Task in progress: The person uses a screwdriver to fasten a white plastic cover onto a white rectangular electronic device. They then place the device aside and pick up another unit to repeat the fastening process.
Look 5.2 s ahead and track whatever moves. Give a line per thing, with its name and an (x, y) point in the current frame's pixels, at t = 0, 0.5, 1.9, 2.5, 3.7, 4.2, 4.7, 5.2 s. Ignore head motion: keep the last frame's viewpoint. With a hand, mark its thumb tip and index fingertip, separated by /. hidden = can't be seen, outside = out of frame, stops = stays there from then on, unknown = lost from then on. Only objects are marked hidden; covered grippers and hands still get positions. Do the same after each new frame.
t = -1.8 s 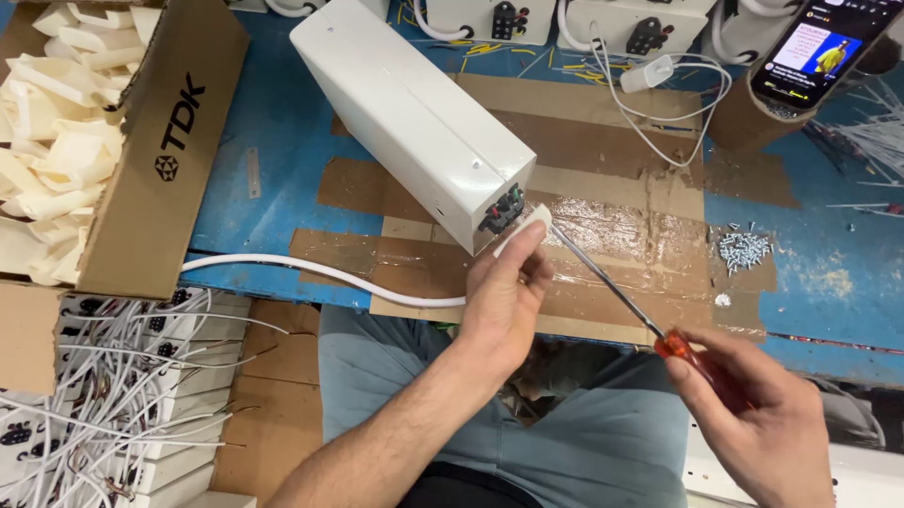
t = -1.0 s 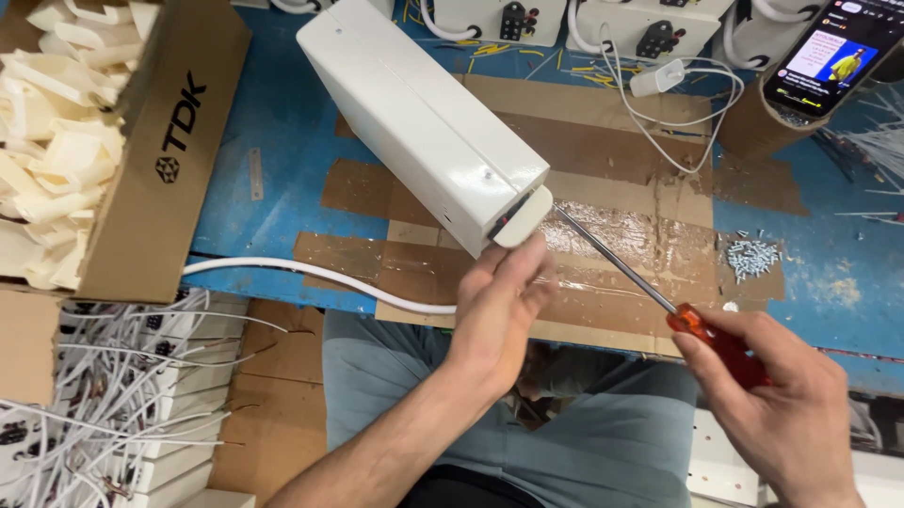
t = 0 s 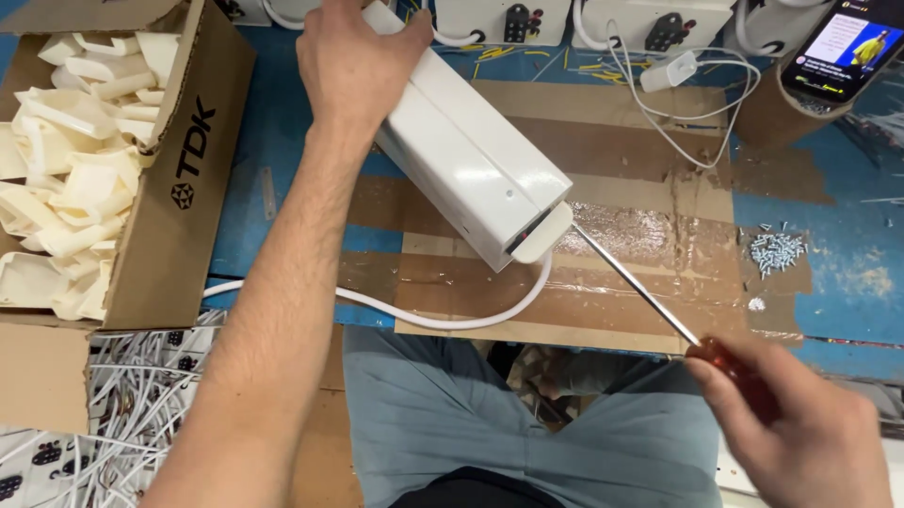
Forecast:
red-handled screwdriver: (682, 332) (673, 315) (700, 319) (688, 317) (697, 313) (686, 307) (791, 235) (723, 202)
left hand: (425, 23)/outside (418, 16)/(383, 1) (429, 25)/(388, 12) (425, 21)/(384, 5) (426, 19)/(387, 1) (423, 22)/(386, 3) (369, 31)/outside (437, 321)/(407, 298)
right hand: (697, 375)/(719, 340) (714, 348)/(699, 345) (735, 356)/(742, 337) (739, 327)/(704, 355) (735, 354)/(737, 332) (724, 338)/(709, 325) (766, 269)/(785, 271) (724, 234)/(742, 236)

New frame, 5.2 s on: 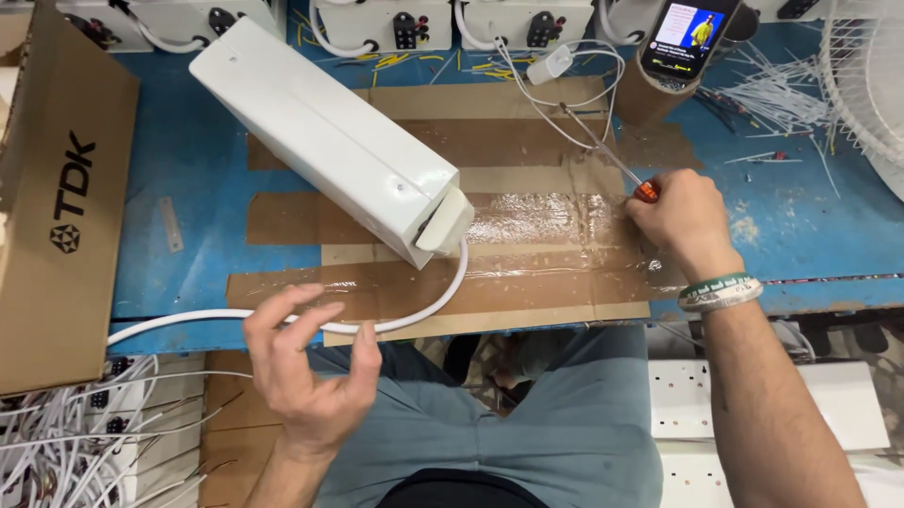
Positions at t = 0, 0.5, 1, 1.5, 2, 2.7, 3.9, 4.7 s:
red-handled screwdriver: (630, 175) (624, 167) (547, 272) (488, 362) (502, 379) (507, 392) (564, 340) (557, 322)
small silver screw: hidden hidden (509, 312) (384, 292) (393, 298) (408, 302) (460, 264) hidden
left hand: (366, 326)/(329, 308) (458, 350)/(439, 335) (497, 327)/(505, 312) (366, 293)/(385, 288) (375, 291)/(395, 291) (397, 296)/(413, 293) (448, 235)/(459, 235) (441, 235)/(456, 230)
right hand: (635, 203)/(651, 203) (623, 192)/(645, 201) (518, 316)/(508, 319) (505, 403)/(492, 356) (512, 412)/(493, 377) (511, 418)/(491, 391) (586, 375)/(584, 338) (574, 350)/(575, 311)

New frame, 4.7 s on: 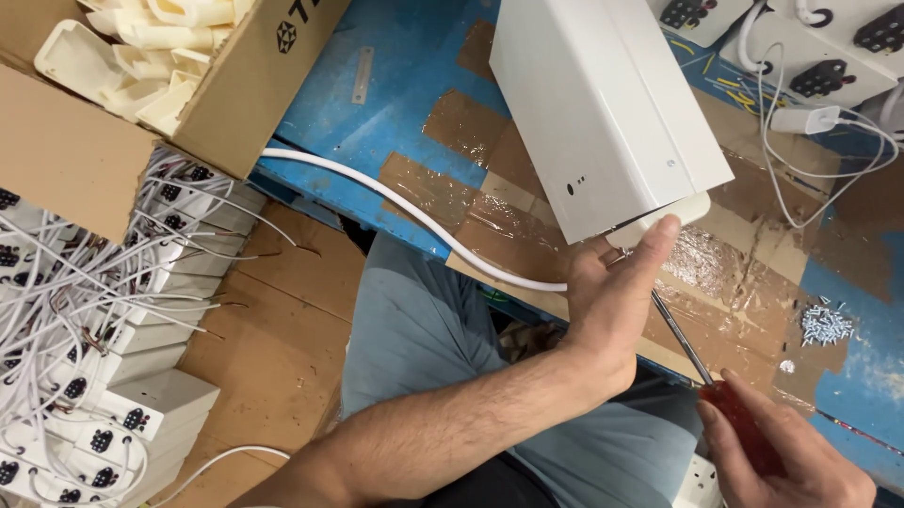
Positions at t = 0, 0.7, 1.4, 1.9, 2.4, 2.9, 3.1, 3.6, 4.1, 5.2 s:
red-handled screwdriver: (702, 373) (699, 366) (718, 333) (723, 337) (713, 334) (727, 331) (705, 332) (740, 327) (719, 337) (740, 324)
white rectangular device with cord: (600, 102) (600, 102) (591, 37) (600, 38) (601, 48) (597, 39) (605, 42) (604, 31) (610, 48) (639, 25)
small white plastic cover: (658, 222) (700, 170) stops
small silver screw: hidden hidden (640, 212) (648, 209) (637, 209) (648, 205) (639, 206) (660, 203) (649, 211) hidden
left hand: (667, 230)/(656, 224) (599, 244)/(604, 247) outside outside outside outside outside outside outside (768, 33)/(729, 23)
right hand: (707, 411)/(732, 374) (732, 412)/(740, 392) (761, 379)/(750, 369) (746, 380)/(746, 362) (755, 368)/(736, 364) (769, 376)/(759, 362) (750, 372)/(729, 368) (780, 360)/(767, 356) (771, 362)/(742, 358) (776, 340)/(736, 343)

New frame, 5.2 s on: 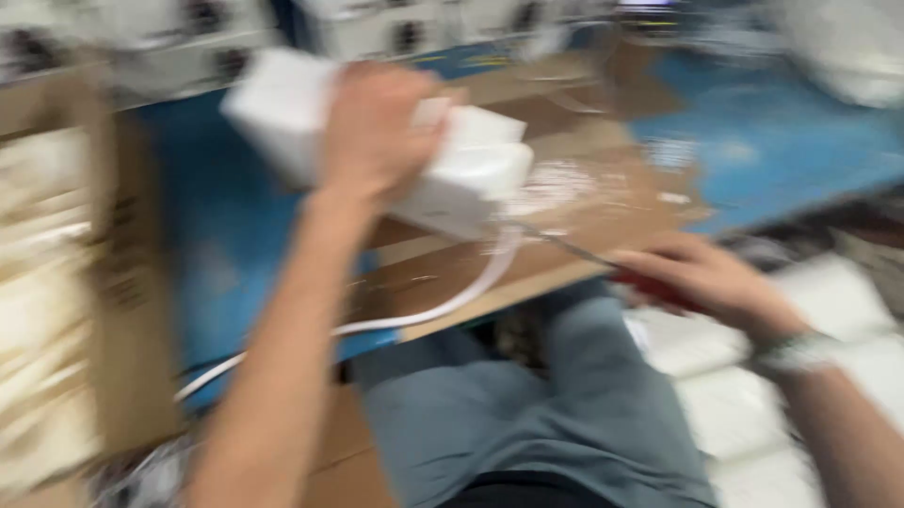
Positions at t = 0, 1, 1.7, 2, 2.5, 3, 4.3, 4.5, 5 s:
red-handled screwdriver: (605, 261) (589, 287) (583, 286) (578, 270) (579, 285) (581, 286) (582, 280) (582, 273) (621, 235)
white rectangular device with cord: (379, 144) (398, 155) (371, 162) (352, 156) (375, 167) (382, 173) (380, 164) stops
left hand: (451, 108)/(427, 113) (418, 136)/(418, 122) (482, 145)/(441, 140) (461, 130)/(421, 134) (360, 88)/(327, 90) (364, 92)/(332, 98) (364, 83)/(336, 89) (362, 81)/(334, 83) (367, 86)/(340, 89)
right hand: (629, 255)/(615, 274) (620, 310)/(616, 311) (617, 288)/(612, 297) (610, 290)/(605, 267) (618, 279)/(613, 285) (609, 308)/(606, 296) (604, 284)/(608, 298) (612, 290)/(609, 280) (652, 261)/(643, 239)

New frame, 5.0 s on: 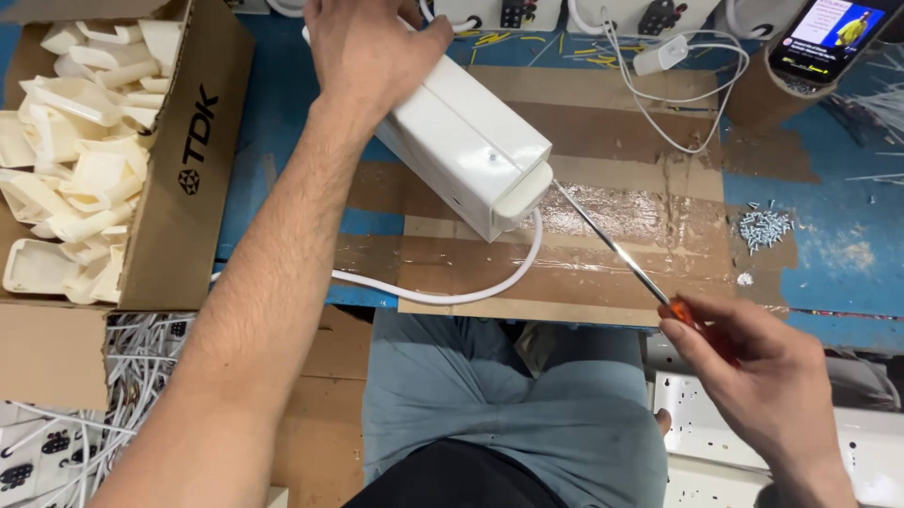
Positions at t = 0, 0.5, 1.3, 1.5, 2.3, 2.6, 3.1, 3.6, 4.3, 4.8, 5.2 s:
red-handled screwdriver: (655, 291) (649, 279) (662, 279) (667, 277) (663, 267) (664, 266) (655, 258) (605, 305) (602, 315) (607, 317) (595, 314)
right hand: (676, 333)/(680, 304) (675, 314)/(679, 292) (703, 304)/(696, 316) (696, 312)/(703, 290) (682, 309)/(699, 273) (697, 288)/(695, 272) (696, 287)/(676, 292) (626, 345)/(623, 322) (630, 333)/(620, 340) (618, 342)/(639, 316) (617, 322)/(615, 337)

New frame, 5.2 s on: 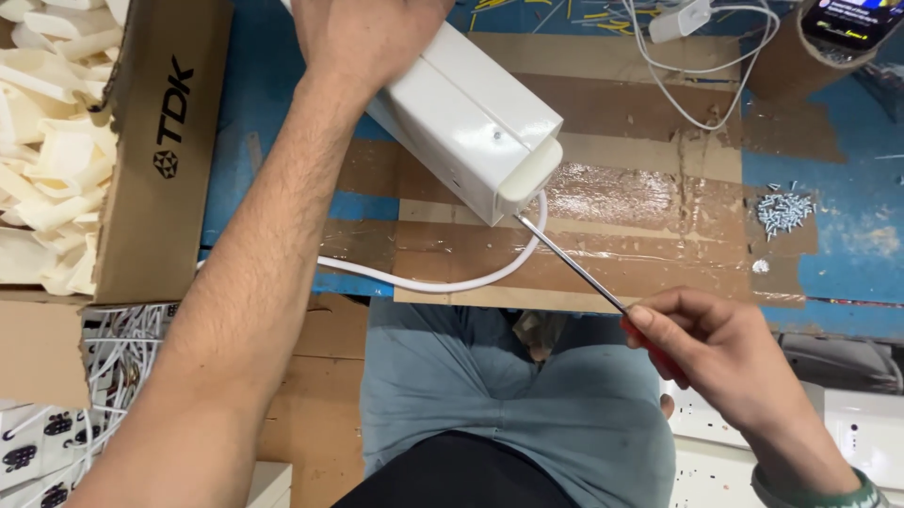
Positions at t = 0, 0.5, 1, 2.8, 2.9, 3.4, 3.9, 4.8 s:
red-handled screwdriver: (612, 301) (659, 241) outside stops
white rectangular device with cord: (434, 99) (428, 97) (421, 94) (822, 373) (873, 421) (900, 407) outside (832, 415)
small white plastic cover: (530, 174) (518, 186) (511, 178) hidden hidden hidden hidden (733, 419)
right hand: (639, 314)/(635, 329) (661, 262)/(680, 254) (529, 162)/(511, 190) outside/(834, 458) outside/(808, 458) outside/(804, 410) outside (882, 449)/(840, 435)

